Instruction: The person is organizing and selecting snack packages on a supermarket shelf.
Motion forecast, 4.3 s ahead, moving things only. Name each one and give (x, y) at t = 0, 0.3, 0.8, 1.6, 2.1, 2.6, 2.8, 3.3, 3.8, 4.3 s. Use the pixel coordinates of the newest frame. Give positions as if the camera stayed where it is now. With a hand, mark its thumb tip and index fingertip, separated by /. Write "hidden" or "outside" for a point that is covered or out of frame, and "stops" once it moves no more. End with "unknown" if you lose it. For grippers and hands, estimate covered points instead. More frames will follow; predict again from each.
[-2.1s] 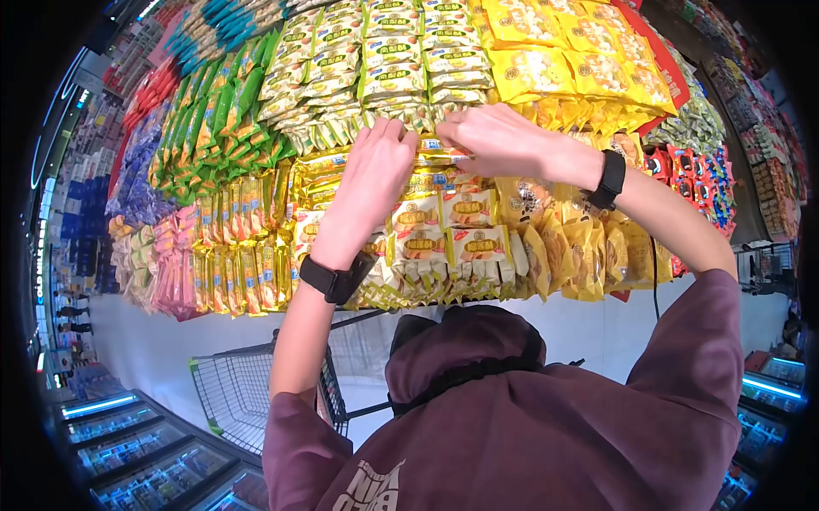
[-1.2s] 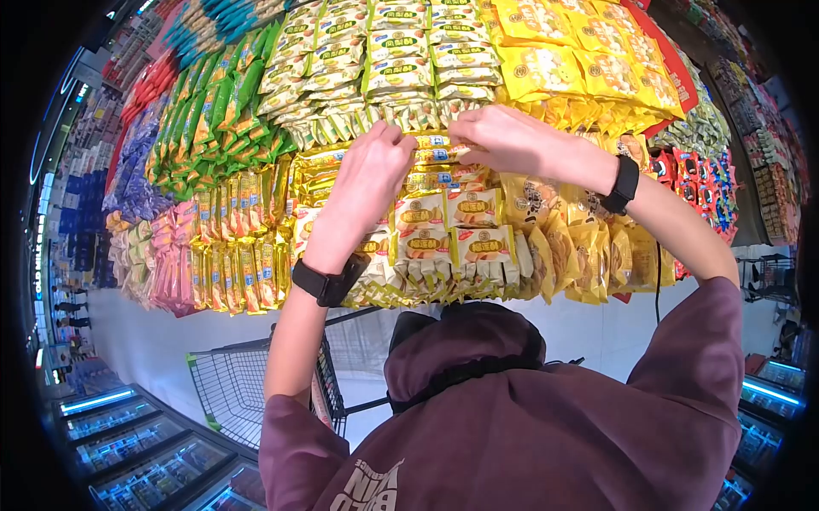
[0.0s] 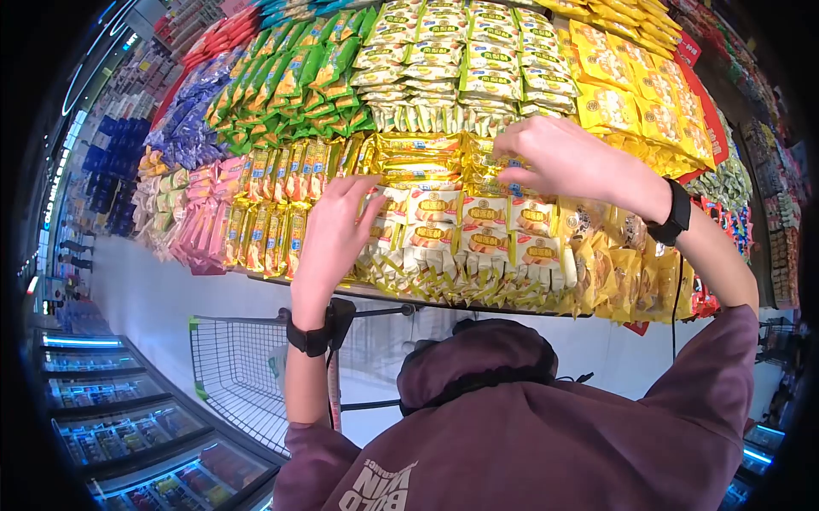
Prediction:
gold wrapped snack bar: (417, 144) (403, 147) (416, 132) (434, 152) (413, 153) (407, 153) (413, 154) (414, 155) (415, 154) (420, 152)
left hand: (378, 198)/(372, 181) (379, 176)/(377, 161) (364, 167)/(367, 145) (392, 159)/(392, 146) (386, 154)/(389, 142) (387, 142)/(385, 135) (393, 147)/(386, 137) (394, 167)/(383, 158) (393, 154)/(369, 149) (383, 152)/(369, 140)
right hand: (508, 175)/(515, 158) (447, 167)/(449, 152) (459, 142)/(465, 126) (475, 153)/(476, 138) (448, 173)/(452, 160) (433, 172)/(445, 161) (446, 172)/(457, 160) (438, 146)/(443, 142) (441, 145)/(439, 131) (445, 125)/(444, 122)

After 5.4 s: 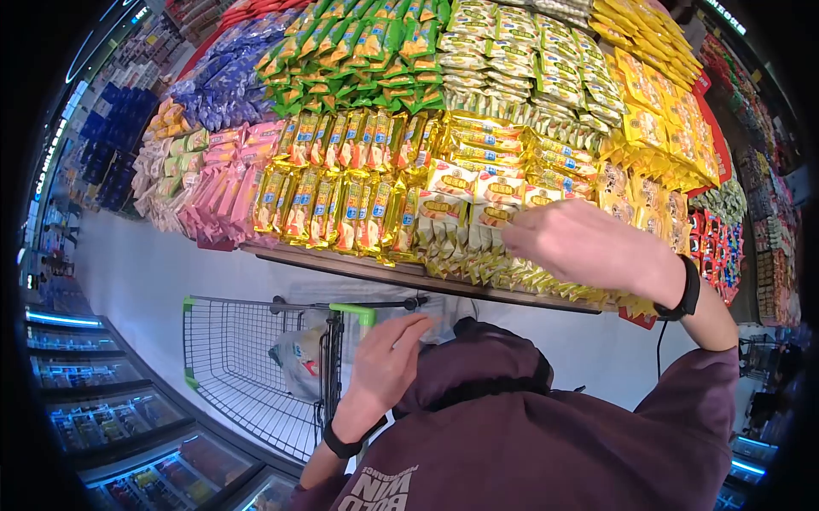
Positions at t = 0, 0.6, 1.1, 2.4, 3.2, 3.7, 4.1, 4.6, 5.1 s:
gold wrapped snack bar: (287, 137) (287, 137) (287, 137) (287, 137) (287, 137) (287, 137) (289, 135) (288, 132) (269, 136)
shopping cart with green trim: (266, 364) (252, 384) (262, 387) (302, 385) (363, 405) (317, 380) (285, 348) (263, 337) (253, 325)
left hand: (414, 339)/(427, 322) (363, 372)/(350, 372) (379, 396)/(362, 384) (429, 396)/(409, 385) (367, 266)/(356, 268) (289, 161)/(276, 159) (289, 151)/(279, 137) (285, 150)/(278, 139) (253, 141)/(248, 137)
right hand: (532, 255)/(531, 244) (359, 343)/(363, 336) (356, 346)/(365, 340) (432, 379)/(425, 352) (482, 380)/(475, 356) (431, 361)/(435, 347) (400, 344)/(403, 337) (379, 326)/(384, 321) (374, 321)/(380, 315)

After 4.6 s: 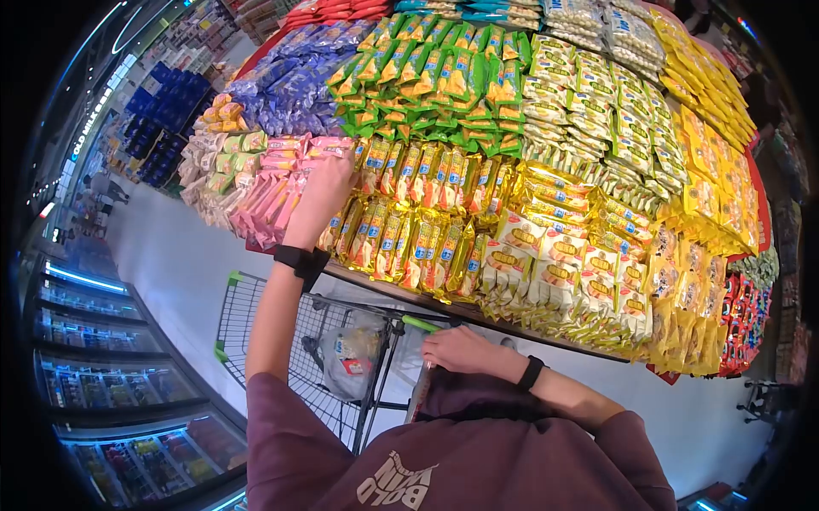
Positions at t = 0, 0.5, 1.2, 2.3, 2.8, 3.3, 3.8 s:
gold wrapped snack bar: (358, 156) (339, 159) (353, 244) (415, 202) (354, 184) (345, 162) (349, 162)
shopping cart with green trim: (311, 355) (303, 343) (289, 346) stops
left hand: (354, 174)/(347, 161) (321, 161)/(316, 156) (336, 181)/(335, 179) (400, 199)/(403, 182) (351, 209)/(342, 190) (342, 178)/(337, 175) (354, 174)/(348, 172)
right hand: (428, 360)/(433, 355) (424, 354)/(430, 350) (394, 218)/(387, 227) (402, 217)/(425, 194) (350, 173)/(368, 183) (349, 164)/(357, 151) (355, 163)/(361, 156)

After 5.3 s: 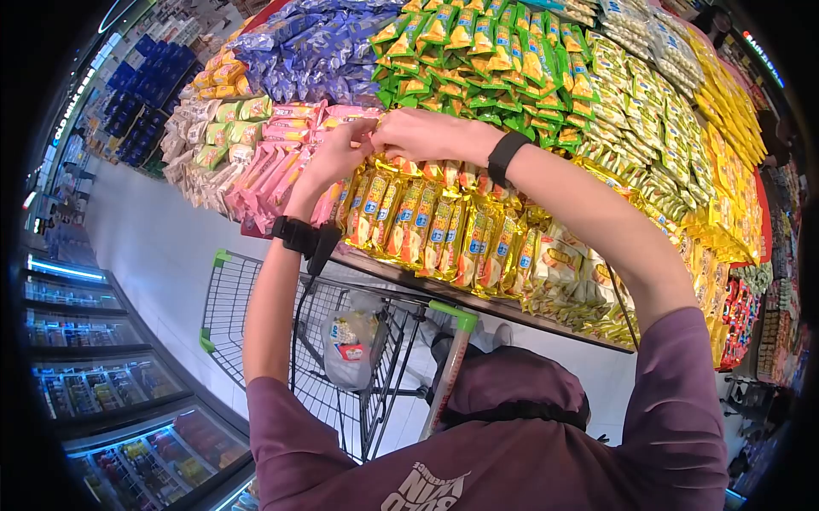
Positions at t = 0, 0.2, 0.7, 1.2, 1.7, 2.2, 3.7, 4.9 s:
gold wrapped snack bar: (377, 143) (383, 134) (392, 134) stops
shopping cart with green trim: (317, 351) (317, 351) (317, 351) (317, 351) (369, 392) (367, 382) (543, 418) (543, 418)
clear plastic bag of snacks: (351, 344) (351, 344) (351, 344) (351, 344) (351, 344) (351, 344) (385, 359) (382, 350)
left hand: (377, 143)/(380, 128) (386, 142)/(381, 129) (383, 143)/(379, 123) (415, 163)/(414, 149) (522, 355)/(507, 351) (449, 414)/(438, 410) (375, 367)/(377, 360) (377, 348)/(368, 343)
right hand: (389, 151)/(384, 147) (416, 137)/(398, 138) (420, 118)/(396, 113) (521, 146)/(484, 141) (621, 319)/(612, 310) (489, 387)/(462, 385) (375, 343)/(380, 336) (371, 344)/(378, 339)

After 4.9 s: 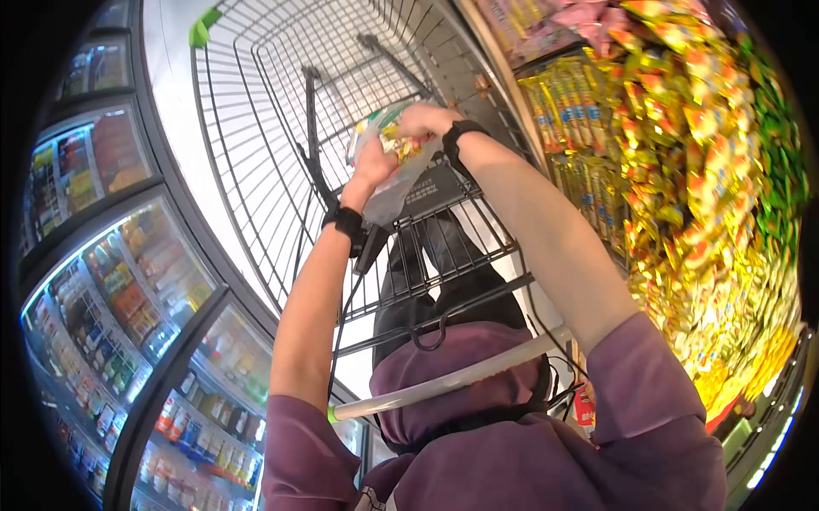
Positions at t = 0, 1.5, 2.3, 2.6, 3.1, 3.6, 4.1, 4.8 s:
gold wrapped snack bar: (399, 141) (693, 415) (699, 419) (694, 415) (693, 411) (692, 416) (686, 420) (684, 417)
clear plastic bag of snacks: (394, 156) (540, 298) stops
left hand: (394, 149)/(385, 134) (700, 414)/(707, 397) (711, 417)/(705, 412) (707, 415)/(701, 410) (695, 411)/(709, 394) (686, 416)/(704, 407) (689, 419)/(695, 411) (690, 421)/(693, 413)
right hand: (398, 140)/(408, 140) (694, 420)/(691, 414) (697, 422)/(694, 417) (691, 416)/(689, 413) (690, 418)/(693, 410) (684, 425)/(696, 416) (689, 423)/(689, 414) (681, 418)/(684, 408)

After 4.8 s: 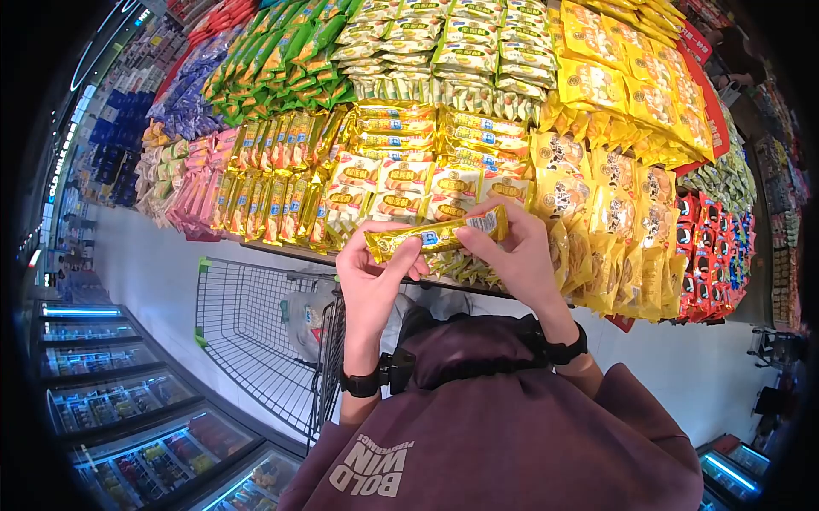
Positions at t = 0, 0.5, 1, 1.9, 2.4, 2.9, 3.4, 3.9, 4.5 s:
gold wrapped snack bar: (435, 236) (432, 237) (435, 260) (476, 160) (472, 160) (476, 164) (478, 164) (482, 165) (493, 165)
left hand: (414, 236)/(408, 229) (415, 242)/(406, 228) (425, 272)/(408, 248) (461, 168)/(458, 151) stops
right hand: (458, 235)/(467, 222) (454, 245)/(464, 225) (454, 274)/(457, 247) (495, 177)/(502, 156) (495, 174)/(500, 157) (509, 179)/(507, 159) (512, 180)/(510, 162) (512, 184)/(508, 161) (519, 188)/(530, 191)

